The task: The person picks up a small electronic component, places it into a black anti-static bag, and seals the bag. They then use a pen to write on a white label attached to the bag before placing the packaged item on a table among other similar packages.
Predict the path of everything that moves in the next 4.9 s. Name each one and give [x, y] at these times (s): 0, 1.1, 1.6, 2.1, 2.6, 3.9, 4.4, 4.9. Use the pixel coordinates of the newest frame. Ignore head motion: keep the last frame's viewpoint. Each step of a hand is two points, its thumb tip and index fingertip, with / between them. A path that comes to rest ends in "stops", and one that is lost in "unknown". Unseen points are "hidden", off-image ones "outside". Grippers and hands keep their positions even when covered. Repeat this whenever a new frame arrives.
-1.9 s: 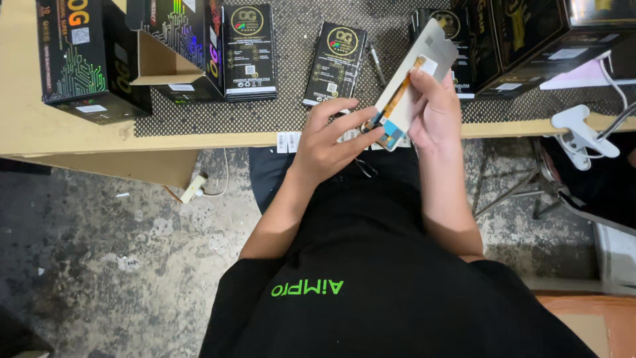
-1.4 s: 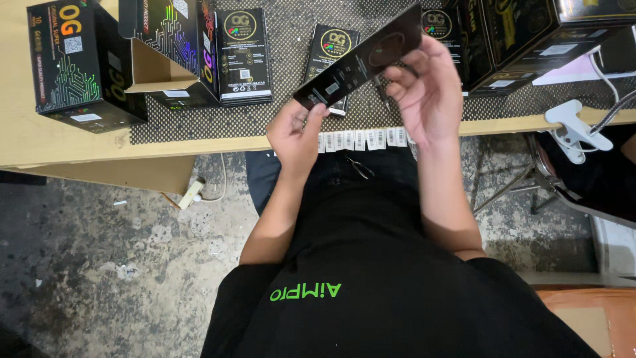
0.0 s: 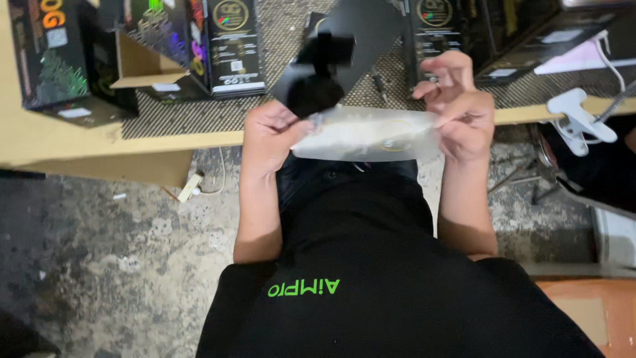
phone display panel with orange flex cable: [336, 52] [375, 93] [379, 103] [374, 108] [379, 119] [363, 52] [364, 55] [357, 56]
clear protective film with OG print: [366, 134] [377, 129] [378, 107] [372, 109] [379, 99] [363, 52] [364, 55] [357, 56]
left hand: [316, 125]/[305, 120] [315, 126]/[299, 76] [317, 126]/[312, 86] [310, 98]/[320, 105] [325, 111]/[311, 132] [329, 106]/[321, 90] [347, 115]/[332, 101] [342, 110]/[328, 97]
right hand: [437, 122]/[440, 124] [447, 126]/[446, 119] [438, 115]/[443, 109] [436, 108]/[434, 104] [451, 69]/[445, 72] [451, 40]/[458, 4] [395, 61]/[382, 109] [377, 83]/[369, 78]

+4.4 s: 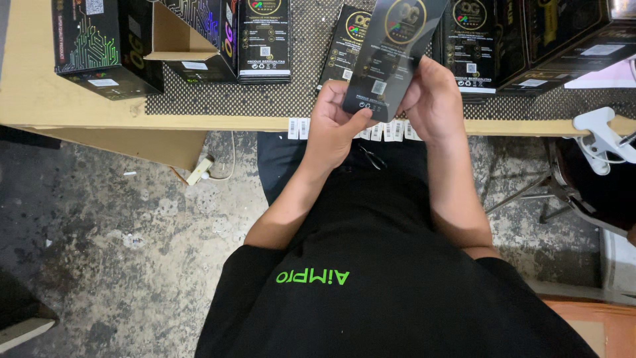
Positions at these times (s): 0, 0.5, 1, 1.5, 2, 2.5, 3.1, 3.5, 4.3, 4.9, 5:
phone display panel with orange flex cable: [395, 52] [387, 51] [386, 47] [384, 50] [393, 57] [396, 53] [398, 53] [396, 57] [389, 55] [343, 57] [339, 59]
left hand: [370, 110]/[357, 95] [367, 105]/[353, 90] [371, 107]/[356, 96] [371, 109]/[356, 99] [375, 113]/[360, 105] [375, 114]/[362, 105] [376, 116]/[362, 105] [375, 116]/[360, 106] [372, 109]/[359, 97] [339, 107]/[352, 75] [320, 104]/[345, 68]
right hand: [426, 60]/[406, 108] [404, 81]/[396, 75] [399, 72]/[373, 78] [406, 62]/[384, 57] [404, 56]/[395, 51] [403, 54]/[399, 48] [410, 42]/[405, 31] [461, 37]/[411, 18] [393, 106]/[383, 84] [340, 141]/[354, 100] [354, 147]/[356, 118]

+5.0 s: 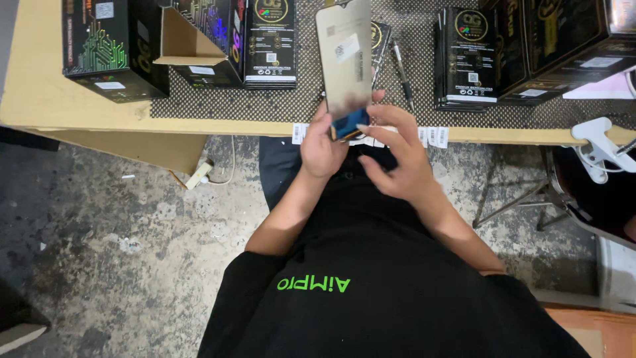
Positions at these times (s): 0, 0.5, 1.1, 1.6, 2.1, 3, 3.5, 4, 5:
phone display panel with orange flex cable: [346, 68] [357, 72] [388, 80] [385, 85] [394, 92] [392, 85] [370, 85] [363, 89] [400, 104]
ballpoint pen: [402, 76] [402, 76] [402, 76] [402, 76] [402, 76] [402, 76] [406, 73] [446, 87] [475, 143]
small white barcode label: [443, 137] [443, 137] [435, 127] [383, 104] [383, 104] [385, 102] [364, 101] [356, 105] [388, 119]
left hand: [326, 111]/[352, 76] [362, 145]/[367, 77] [382, 151]/[392, 103] [374, 153]/[373, 100] [378, 161]/[391, 112] [373, 146]/[376, 96] [375, 152]/[382, 104] [370, 164]/[371, 105] [391, 186]/[393, 126]
right hand: [359, 154]/[362, 126] [475, 174]/[450, 146] [432, 131]/[442, 122] [370, 105]/[391, 90] [403, 85]/[484, 40] [403, 157]/[413, 113] [406, 100]/[407, 80] [437, 99]/[437, 88] [408, 131]/[425, 130]

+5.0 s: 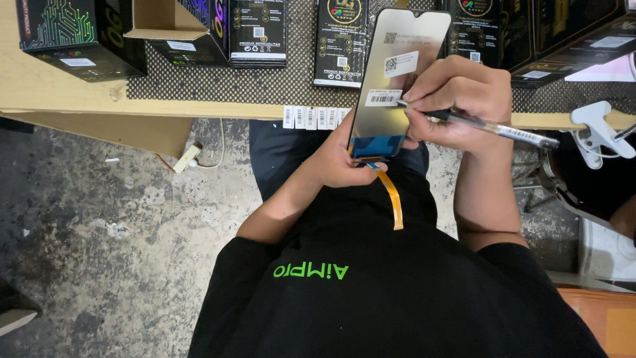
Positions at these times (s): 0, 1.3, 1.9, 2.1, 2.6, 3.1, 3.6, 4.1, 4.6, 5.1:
phone display panel with orange flex cable: [396, 82] [350, 54] [437, 31] [481, 54] [490, 56] [540, 63] [516, 66] hidden hidden hidden
clear protective film with OG print: hidden hidden [437, 31] [481, 54] [490, 56] [540, 63] [516, 66] hidden hidden hidden
flat black OG package: [342, 42] [342, 42] [342, 42] [342, 42] [348, 46] [376, 84] [416, 101] [488, 68] [479, 23] [485, 25]
ballpoint pen: [479, 124] hidden [401, 45] stops
small white barcode label: [383, 98] [348, 66] hidden hidden hidden hidden hidden hidden hidden hidden
left hand: [385, 169]/[388, 106] [371, 128]/[363, 77] [403, 116]/[410, 38] [398, 93]/[385, 47] [357, 82]/[338, 53] [368, 113]/[376, 49] [397, 129]/[406, 61] [430, 110]/[431, 17] [446, 89]/[451, 26] [367, 50]/[351, 4]
right hand: [404, 112]/[422, 111] [421, 57]/[418, 76] [419, 67]/[415, 62] [470, 80]/[469, 77] [478, 84]/[477, 81] [517, 97]/[533, 71] [482, 95]/[497, 71] [465, 113]/[498, 52] [494, 69]/[487, 57] [479, 81]/[497, 57]

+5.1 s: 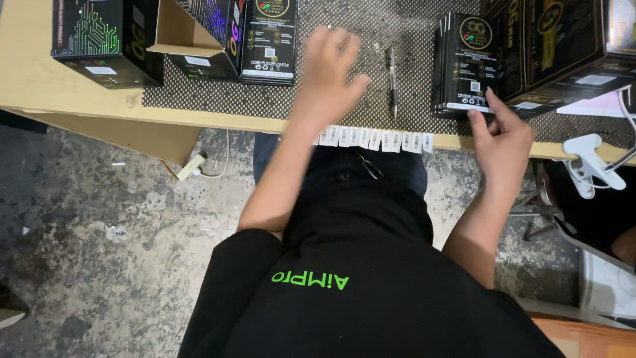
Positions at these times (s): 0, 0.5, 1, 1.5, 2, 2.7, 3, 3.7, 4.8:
phone display panel with orange flex cable: hidden hidden hidden [460, 153] [528, 114] [443, 144] [438, 77] [373, 62] [372, 62]
flat black OG package: [472, 64] [458, 74] stops
flat black OG package: [269, 36] [281, 44] [382, 134] [396, 149] [336, 78] [345, 77] stops
left hand: [370, 77]/[356, 35] [314, 65]/[284, 22] [373, 160]/[412, 106] [383, 176]/[421, 131] [371, 99]/[339, 49] [398, 149]/[433, 145] [382, 133]/[404, 92] [363, 133]/[360, 56] [360, 129]/[355, 51]
right hand: [474, 110]/[491, 90] [484, 125]/[477, 121] [445, 133]/[440, 139] [442, 166]/[431, 156] [566, 153]/[558, 156] [486, 116]/[490, 142] [496, 109]/[454, 122] [375, 135]/[391, 159] [361, 149]/[385, 170]

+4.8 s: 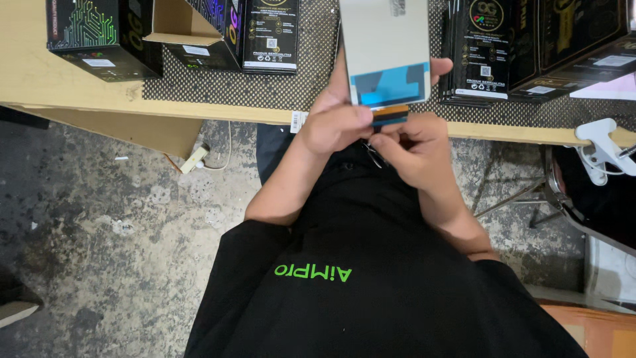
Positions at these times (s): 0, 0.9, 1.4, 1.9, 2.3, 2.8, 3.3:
phone display panel with orange flex cable: [386, 42] [360, 24] [373, 34] [391, 40] [388, 42] [407, 48] [475, 96]
left hand: [372, 113]/[367, 31] [361, 70]/[367, 6] [366, 106]/[368, 21] [393, 84]/[380, 30] [385, 73]/[381, 32] [394, 95]/[395, 24] [423, 149]/[448, 76]
right hand: [373, 134]/[397, 156] [370, 152]/[371, 134] [381, 138]/[383, 133] [426, 97]/[414, 85] [365, 106]/[432, 26] [414, 129]/[411, 117] [557, 66]/[543, 53]

